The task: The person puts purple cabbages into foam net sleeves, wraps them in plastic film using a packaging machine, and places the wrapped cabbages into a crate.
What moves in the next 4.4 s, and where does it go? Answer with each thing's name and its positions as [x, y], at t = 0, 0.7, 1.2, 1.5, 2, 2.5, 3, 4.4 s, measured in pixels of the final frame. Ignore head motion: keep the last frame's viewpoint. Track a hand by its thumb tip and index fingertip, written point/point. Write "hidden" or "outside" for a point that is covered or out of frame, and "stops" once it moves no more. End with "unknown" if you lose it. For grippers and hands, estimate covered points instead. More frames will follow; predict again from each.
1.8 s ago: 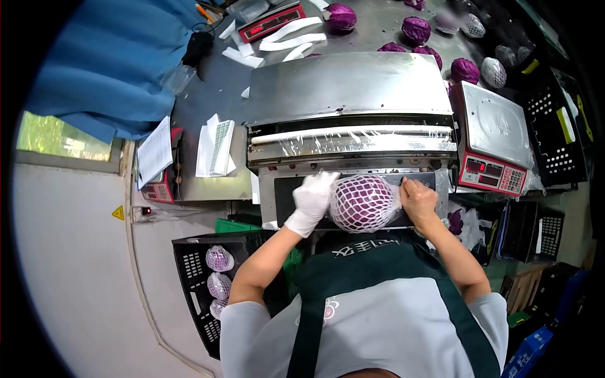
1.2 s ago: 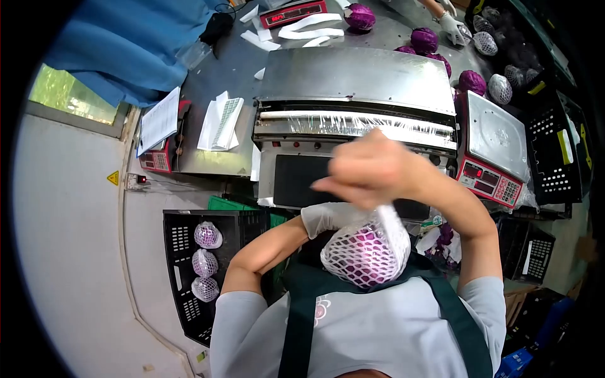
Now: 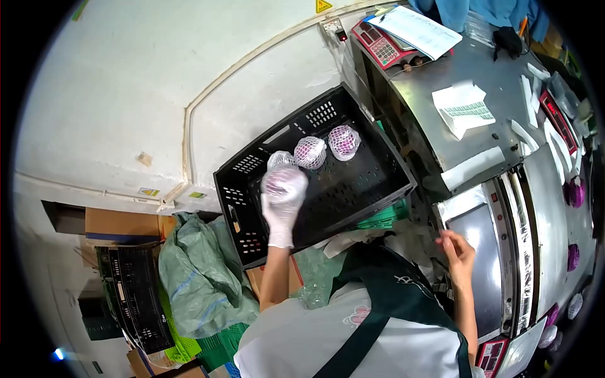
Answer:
purple cabbage in foam net: [285, 183] [291, 180] hidden hidden hidden [404, 240] hidden hidden
purple cabbage: [573, 257] [573, 257] [573, 257] [573, 257] [573, 279] [537, 353] [526, 357] [524, 361]
white foam net sleeve: hidden hidden hidden [517, 137] [517, 137] [517, 137] [530, 148] [476, 306]
left hand: [263, 192]/[280, 178] [303, 152]/[300, 146] [486, 272]/[497, 265] [480, 269]/[489, 261] [491, 273]/[500, 264] [492, 263]/[502, 259] [554, 154]/[550, 148] [519, 348]/[530, 333]
right hand: [446, 239]/[442, 233] [479, 282]/[483, 271] [552, 319]/[560, 315] unknown

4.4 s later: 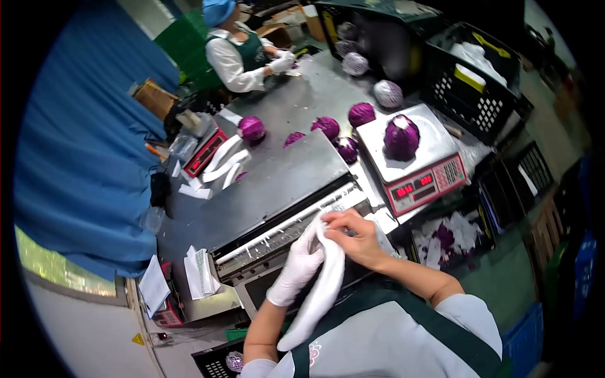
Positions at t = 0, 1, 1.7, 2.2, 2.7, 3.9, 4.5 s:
purple cabbage: [401, 138] [401, 138] [281, 248] [252, 290] [237, 236] [239, 199] [240, 194]
white foam net sleeve: [320, 288] [400, 130] [291, 273] [265, 298] [248, 229] [240, 194] [240, 194]
left hand: [329, 240]/[323, 216] [382, 119]/[379, 125] [248, 248]/[282, 228] [231, 281]/[252, 269] [213, 231]/[224, 220] [244, 259]/[247, 258] [243, 220]/[238, 184]
right hand: [332, 232]/[335, 226] [424, 127]/[418, 138] [296, 243]/[288, 220] [226, 270]/[238, 282] [239, 208]/[235, 197] [321, 231]/[315, 233] [276, 200]/[262, 165]

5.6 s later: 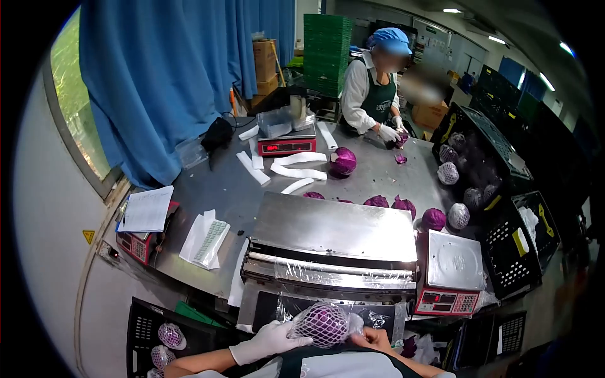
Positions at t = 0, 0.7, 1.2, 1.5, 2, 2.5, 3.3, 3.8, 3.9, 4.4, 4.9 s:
purple cabbage: [323, 324] [346, 329] [354, 371] [374, 360] [306, 347] [172, 351] [192, 335] stops
purple cabbage: [434, 219] [434, 219] [434, 219] [434, 219] [434, 219] [434, 219] [434, 219] [431, 218] [433, 217] [430, 216] [451, 224]
white foam net sleeve: [323, 324] [346, 329] [354, 371] [374, 360] [306, 347] [172, 351] [192, 335] stops
left hand: [309, 337]/[300, 327] [338, 307]/[340, 308] [367, 343]/[383, 343] [336, 333]/[347, 330] [285, 358]/[295, 332] [171, 351]/[161, 345] [192, 311]/[185, 304] [307, 303]/[301, 293] [303, 304]/[298, 294] [297, 308]/[294, 297] [292, 304]/[289, 295]
right hand: [353, 336]/[358, 342] [357, 316]/[363, 318] [315, 352]/[337, 343] [362, 351]/[349, 364] [323, 311]/[303, 314] [266, 341]/[265, 339] [409, 264]/[412, 255] [430, 225]/[432, 205] [432, 214]/[434, 203] [434, 203]/[435, 206] [461, 214]/[455, 214]

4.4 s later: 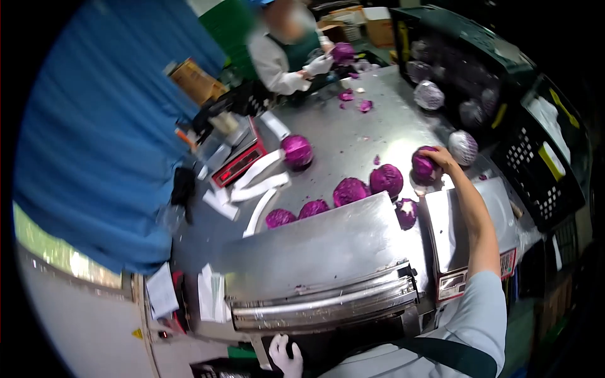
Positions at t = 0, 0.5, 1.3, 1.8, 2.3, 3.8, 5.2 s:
purple cabbage: [426, 163] [456, 167] [496, 203] [482, 215] [484, 222] [484, 222] [270, 298]
white foam net sleeve: [258, 211] [258, 211] [252, 212] [219, 218] [326, 368] [480, 202] [269, 297]
left hand: [295, 346]/[286, 338] [284, 348]/[276, 342] [252, 224]/[248, 217] [221, 244]/[220, 228] [306, 367]/[303, 353] [462, 184]/[452, 185] [239, 281]/[251, 273]
right hand: [422, 152]/[427, 151] [461, 159]/[454, 158] [499, 203]/[499, 196] [437, 247]/[453, 214] [352, 360]/[357, 342] [505, 215]/[499, 213] [282, 328]/[286, 275]

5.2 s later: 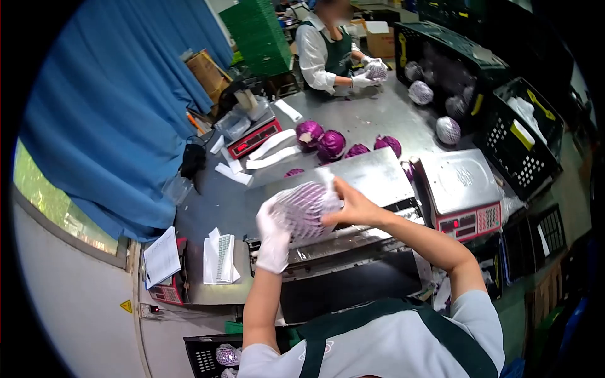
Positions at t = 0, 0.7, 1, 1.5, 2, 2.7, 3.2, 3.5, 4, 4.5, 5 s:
purple cabbage: [307, 208] [311, 190] [311, 190] [308, 193] [333, 235] [356, 295] [369, 285] [363, 324] [375, 345] [331, 320] outside
white foam net sleeve: [307, 206] [312, 189] [312, 189] [308, 193] [333, 235] [356, 295] [369, 285] [362, 324] [375, 345] [330, 321] outside
left hand: [277, 198]/[288, 190] [296, 246]/[303, 237] [296, 261]/[299, 261] [287, 214]/[275, 185] [316, 254]/[312, 233] [326, 299]/[323, 300] [347, 270]/[343, 271] [353, 286]/[373, 283] [350, 313]/[365, 307] [290, 340]/[304, 322] outside
right hand: [326, 219]/[326, 180] [367, 228]/[358, 225] [383, 247]/[377, 245] [321, 195]/[310, 154] [335, 239]/[338, 210] [380, 289]/[396, 295] [390, 269]/[391, 268] [379, 288]/[390, 291] [321, 367]/[313, 363] [309, 297]/[304, 310] [310, 319]/[310, 319]

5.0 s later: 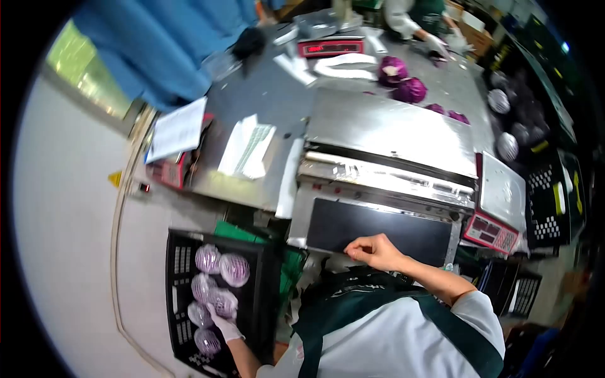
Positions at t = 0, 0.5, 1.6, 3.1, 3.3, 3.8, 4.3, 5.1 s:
purple cabbage: [223, 303] [233, 290] hidden hidden hidden hidden hidden hidden
purple cabbage: [409, 91] [409, 91] [410, 93] [522, 193] [522, 196] [522, 196] [522, 196] [525, 215]
white foam net sleeve: [223, 303] [233, 290] hidden hidden hidden hidden hidden hidden
white foam net sleeve: [345, 73] [345, 73] [346, 72] [432, 215] [448, 239] [456, 258] [511, 222] [508, 233]
left hand: [209, 303]/[215, 296] [217, 269]/[210, 271] [357, 77]/[356, 72] [463, 205]/[460, 200] [476, 229]/[473, 223] [480, 228]/[479, 220] [512, 208]/[510, 201] [513, 177]/[513, 184]
right hand: [350, 252]/[347, 251] [429, 197]/[425, 187] [414, 82]/[412, 85] [513, 199]/[533, 193] [504, 224]/[516, 205] [499, 225]/[499, 226] [524, 217]/[525, 213] [540, 234]/[533, 208]

